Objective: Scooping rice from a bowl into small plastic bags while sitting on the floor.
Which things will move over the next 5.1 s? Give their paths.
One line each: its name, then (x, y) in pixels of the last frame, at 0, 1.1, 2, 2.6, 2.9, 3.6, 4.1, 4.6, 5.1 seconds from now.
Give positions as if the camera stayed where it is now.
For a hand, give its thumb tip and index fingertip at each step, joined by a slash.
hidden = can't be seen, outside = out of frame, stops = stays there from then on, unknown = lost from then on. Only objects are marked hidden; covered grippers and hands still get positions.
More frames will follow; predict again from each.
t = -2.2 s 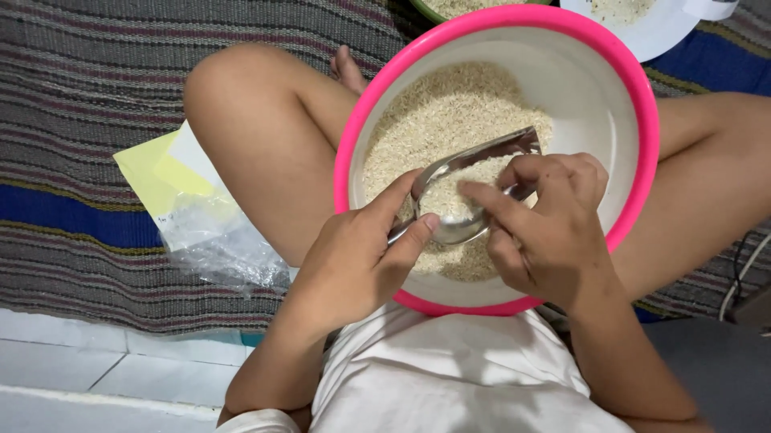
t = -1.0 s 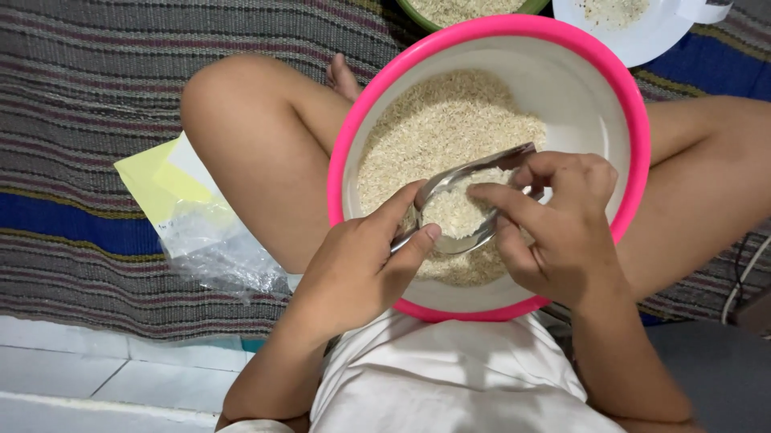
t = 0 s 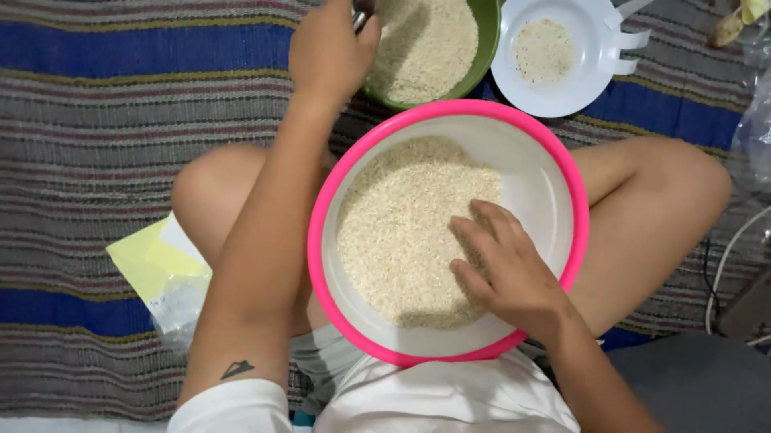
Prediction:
metal scoop: (376, 14) (435, 226) (431, 233) (429, 232) (431, 228) (436, 233) (431, 231) stops
left hand: (371, 25)/(356, 11) (400, 289)/(393, 232) (408, 280)/(394, 235) (407, 281)/(397, 237) (397, 282)/(385, 234) (408, 292)/(396, 244) stops
right hand: (456, 267)/(454, 224) (464, 298)/(446, 275) (530, 258)/(484, 207) (525, 254)/(485, 203) (533, 250)/(506, 225) (451, 284)/(441, 269) (433, 273)/(434, 263) (462, 252)/(450, 242) (429, 268)/(431, 263)

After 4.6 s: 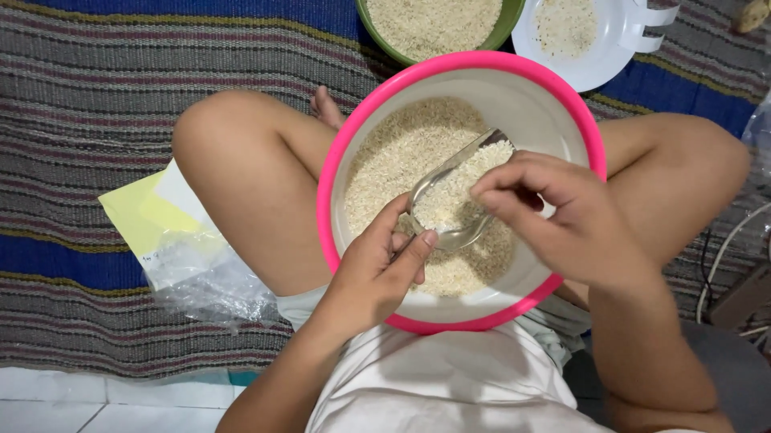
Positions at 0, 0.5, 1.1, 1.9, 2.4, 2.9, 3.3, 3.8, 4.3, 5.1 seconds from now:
metal scoop: (455, 192) (451, 189) (450, 191) (450, 191) (447, 190) (453, 192) (458, 194) (458, 197) (460, 195) (447, 225)
left hand: (428, 242)/(415, 200) (429, 241)/(415, 197) (427, 239)/(417, 198) (426, 240)/(415, 198) (429, 241)/(416, 199) (427, 241)/(415, 198) (427, 243)/(416, 201) (429, 245)/(422, 200) (430, 247)/(423, 199) (409, 274)/(413, 220)
right hand: (489, 205)/(477, 195) (450, 224)/(452, 219) (471, 208)/(471, 204) (475, 210)/(459, 194) (443, 226)/(443, 216) (475, 210)/(479, 204) (511, 225)/(500, 224) (518, 223)/(504, 228) (483, 221)/(480, 225) (477, 226)/(485, 204)

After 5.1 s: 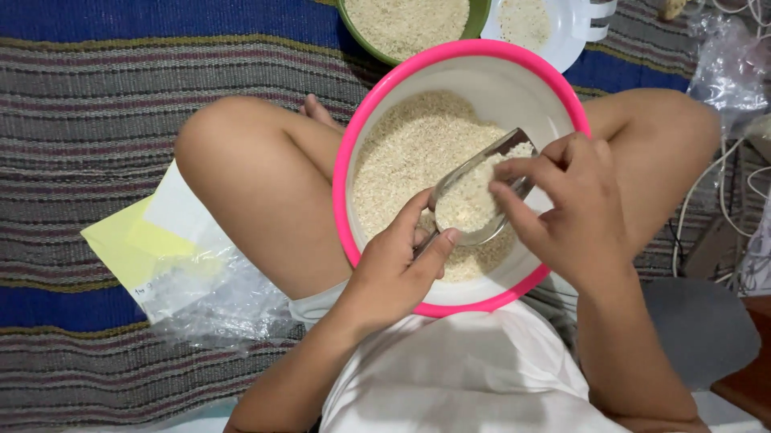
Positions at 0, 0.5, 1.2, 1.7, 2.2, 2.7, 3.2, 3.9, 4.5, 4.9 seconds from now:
metal scoop: (475, 191) (488, 194) (504, 169) outside outside (484, 119) (466, 155) (479, 153) (401, 6) outside
left hand: (448, 240)/(438, 195) (457, 242)/(442, 198) (457, 206)/(457, 177) outside outside (457, 173)/(437, 118) (450, 187)/(424, 158) (443, 193)/(435, 161) (362, 48)/(375, 46) outside
right hand: (500, 189)/(505, 167) (476, 202)/(542, 99) (579, 149)/(573, 126) (498, 191)/(490, 161) (423, 248)/(428, 187) (448, 248)/(437, 234) (518, 169)/(498, 148) (577, 170)/(560, 130) (488, 212)/(484, 165) (449, 239)/(454, 190)

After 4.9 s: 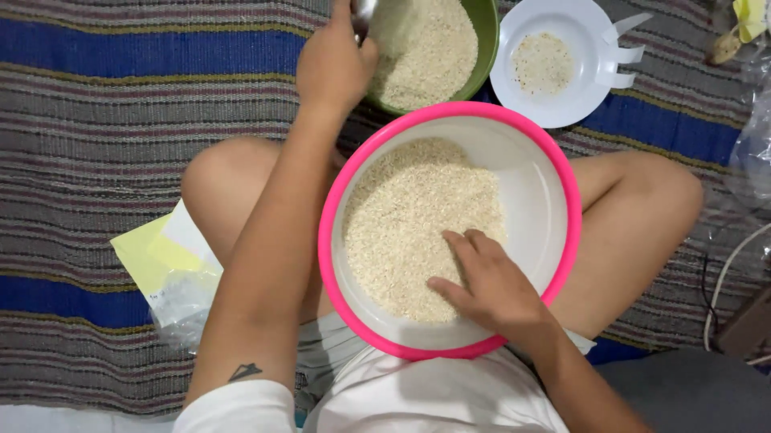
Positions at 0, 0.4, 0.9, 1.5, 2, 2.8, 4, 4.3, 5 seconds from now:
metal scoop: (385, 19) (330, 19) (433, 196) (440, 215) (442, 209) (404, 27) outside outside outside
white bowl with pink rim: (449, 230) (449, 230) (449, 230) (449, 230) (449, 230) (449, 230) (713, 103) outside (753, 142)
left hand: (363, 46)/(348, 3) (327, 38)/(295, 1) (407, 251)/(391, 205) (415, 259)/(410, 228) (406, 256)/(404, 218) (376, 62)/(373, 40) (360, 28)/outside (358, 27)/outside (348, 32)/(329, 0)
right hand: (436, 284)/(450, 233) (431, 294)/(428, 256) (453, 288)/(443, 273) (496, 225)/(472, 173) (566, 221)/(536, 182) (526, 243)/(531, 226) (722, 226)/(712, 222) outside (711, 216)/(692, 214)

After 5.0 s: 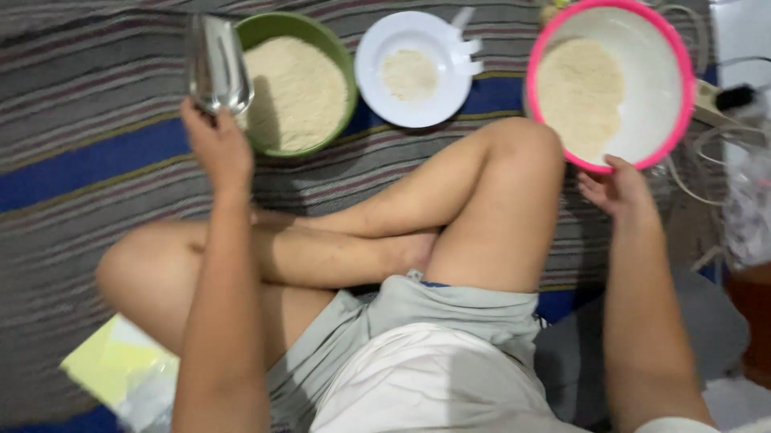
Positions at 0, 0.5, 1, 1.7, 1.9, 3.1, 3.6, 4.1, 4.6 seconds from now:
metal scoop: (218, 66) (181, 86) (202, 92) (266, 124) (300, 202) (330, 149) stops
white bowl with pink rim: (611, 84) (570, 126) stops
green bowl of rice: (292, 85) (292, 85) (300, 88) (311, 165) (293, 166) stops
small clear plastic bag: hidden hidden hidden hidden hidden (129, 392) outside outside (261, 345)
left hand: (221, 115)/(193, 95) (235, 99)/(212, 108) (257, 135)/(258, 134) (292, 174)/(268, 145) (331, 223)/(304, 205) (105, 410)/(91, 414) outside outside (157, 419)/(141, 407)
right hand: (607, 155)/(595, 158) (572, 192)/(574, 171) (579, 201)/(585, 176) (424, 218)/(419, 194) (336, 252)/(322, 221) (395, 194)/(397, 162) (409, 202)/(404, 179) (376, 276)/(351, 230) (375, 283)/(368, 282)

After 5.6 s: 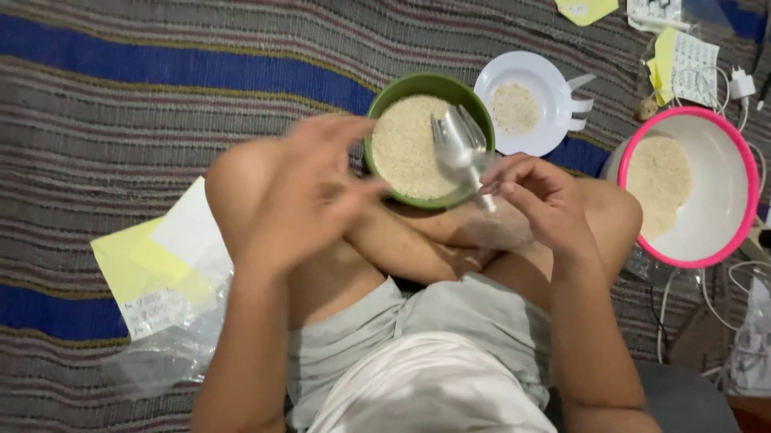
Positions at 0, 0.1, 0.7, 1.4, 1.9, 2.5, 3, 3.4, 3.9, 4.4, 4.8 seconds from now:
metal scoop: (459, 142) (459, 142) (459, 142) (459, 142) (459, 142) (459, 142) (459, 142) (459, 142) (472, 153) (474, 130) (460, 138)
small clear plastic bag: (492, 207) (496, 183) (524, 2) (448, 28) (453, 39) (435, 32) (415, 52) (464, 37) (450, 39) (368, 108) (372, 109)
left hand: (370, 183)/(361, 165) (463, 181)/(467, 105) (481, 23)/(478, 13) (473, 50)/(472, 37) (453, 58)/(462, 33) (469, 72)/(483, 32) (462, 89)/(487, 31) (461, 65)/outside (448, 88)/outside (430, 138)/(447, 63) (434, 151)/(463, 71)
right hand: (506, 191)/(510, 191) (502, 177)/(507, 178) (481, 52)/(503, 22) (496, 56)/(502, 39) (495, 58)/(503, 29) (461, 88)/(475, 53) (460, 94)/(471, 62) (493, 131)/(508, 101) (489, 192)/(498, 154) (498, 159)/(515, 156) (472, 161)/(482, 155)

